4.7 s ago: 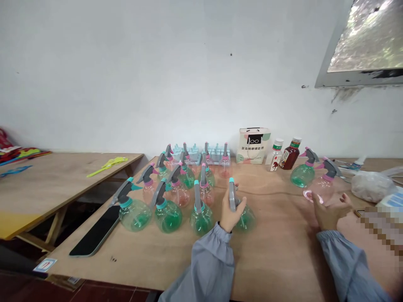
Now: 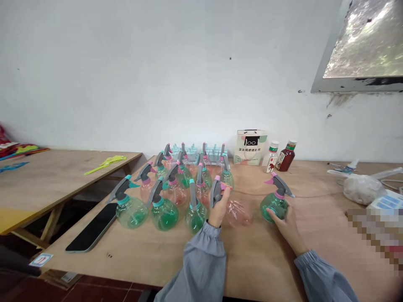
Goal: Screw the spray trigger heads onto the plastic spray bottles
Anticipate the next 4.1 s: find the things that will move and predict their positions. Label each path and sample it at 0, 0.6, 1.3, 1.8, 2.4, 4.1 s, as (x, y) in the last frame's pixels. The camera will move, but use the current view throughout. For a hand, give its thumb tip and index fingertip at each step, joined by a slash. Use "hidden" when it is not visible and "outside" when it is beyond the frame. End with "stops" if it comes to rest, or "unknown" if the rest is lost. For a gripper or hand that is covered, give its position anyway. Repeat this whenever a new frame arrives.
green spray bottle with pink and grey trigger: (275, 204) (275, 204) (268, 207) (266, 210) (270, 214) (270, 205)
left hand: (229, 186)/(230, 189) (229, 187)/(230, 194) (240, 208)/(232, 195) (238, 213)/(228, 197) stops
right hand: (268, 208)/(279, 199) (267, 209)/(279, 198) (263, 190)/(257, 180) (262, 197)/(257, 189) (277, 193)/(265, 183) (280, 188)/(277, 185)

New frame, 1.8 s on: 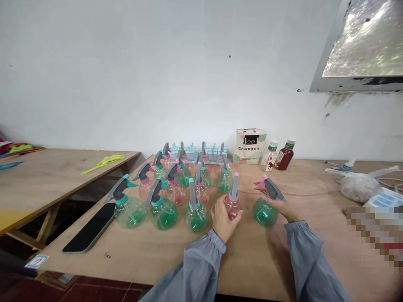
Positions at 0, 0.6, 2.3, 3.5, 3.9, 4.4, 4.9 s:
green spray bottle with pink and grey trigger: (266, 209) (270, 213) (270, 204) (297, 194) (297, 186) (295, 180) (293, 171)
pink spray bottle: (232, 204) (231, 203) (231, 204) (232, 204) (232, 204) (232, 206) (241, 212)
left hand: (238, 212)/(227, 196) (241, 213)/(224, 194) (239, 213)/(226, 194) (239, 214)/(227, 194) (238, 213)/(227, 194) (237, 218)/(227, 194) (248, 229)/(234, 201)
right hand: (261, 196)/(256, 188) (276, 192)/(264, 182) (280, 187)/(277, 184) (293, 189)/(304, 188) (286, 192)/(306, 187) unknown

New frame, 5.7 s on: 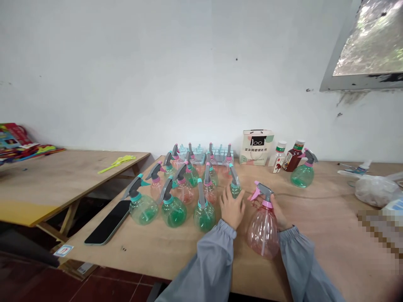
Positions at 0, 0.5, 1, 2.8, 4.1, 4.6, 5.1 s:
pink spray bottle: (264, 227) (262, 232) (259, 228) (327, 202) (317, 186) stops
green spray bottle with teal and grey trigger: (235, 189) (231, 193) (231, 192) (233, 192) (236, 193) (253, 205) (243, 210)
left hand: (240, 202)/(243, 190) (237, 205)/(240, 193) (238, 206)/(241, 193) (237, 207)/(242, 194) (239, 208)/(245, 195) (253, 225)/(267, 215) (209, 211)/(188, 201)
right hand: (270, 192)/(253, 195) (270, 194)/(258, 198) (268, 194)/(256, 196) (322, 182)/(327, 188) (308, 193)/(337, 192) (246, 189)/(250, 179) (244, 185)/(245, 180)

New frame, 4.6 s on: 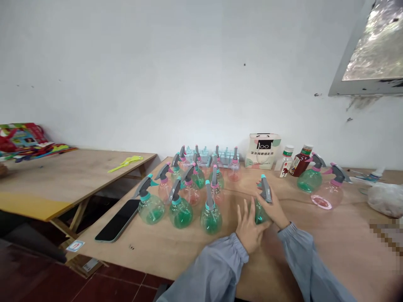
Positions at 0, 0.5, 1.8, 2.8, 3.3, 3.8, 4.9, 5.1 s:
green spray bottle with teal and grey trigger: (261, 209) (251, 214) (248, 220) hidden hidden (351, 213) stops
pink spray bottle: (234, 170) (234, 170) (234, 170) (234, 170) (234, 170) (234, 170) (236, 172) (243, 183)
left hand: (260, 229)/(275, 220) (216, 212)/(197, 202) (220, 212)/(204, 201) stops
right hand: (254, 192)/(257, 182) (253, 188)/(253, 183) (251, 190)/(248, 191) unknown

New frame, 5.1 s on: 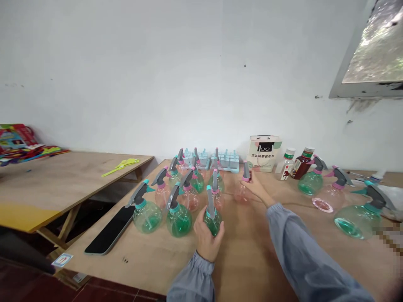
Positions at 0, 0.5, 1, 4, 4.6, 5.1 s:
pink spray bottle: (244, 188) (270, 224) (268, 227) (394, 251) stops
green spray bottle with teal and grey trigger: (212, 221) (212, 220) (212, 219) (226, 225) (251, 227) (253, 231)
left hand: (218, 220)/(205, 207) (219, 220)/(205, 207) (219, 220)/(205, 207) (229, 230)/(220, 211) (216, 202)/(206, 189) (223, 202)/(208, 188)
right hand: (240, 180)/(244, 174) (267, 200)/(260, 197) (263, 198)/(261, 198) unknown

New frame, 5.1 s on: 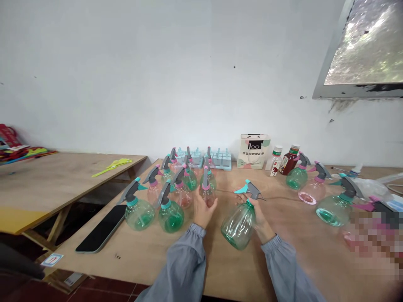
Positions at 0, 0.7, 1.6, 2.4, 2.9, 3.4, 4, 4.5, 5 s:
green spray bottle with teal and grey trigger: (240, 222) (238, 226) (276, 201) (282, 177) (286, 183) (291, 183) (280, 177) stops
pink spray bottle: (207, 194) (206, 194) (208, 194) (212, 196) (223, 202) (225, 202) stops
left hand: (214, 198)/(200, 185) (213, 198)/(200, 186) (214, 199)/(203, 186) (218, 202)/(208, 187) (228, 210)/(220, 193) (229, 211)/(221, 194) stops
right hand: (245, 197)/(241, 196) (244, 201)/(238, 196) (275, 187)/(277, 179) (275, 166)/(291, 168) (260, 191)/(278, 188) (280, 184)/(301, 185) (271, 176)/(293, 177) (270, 180)/(284, 177) (283, 183)/(292, 183)

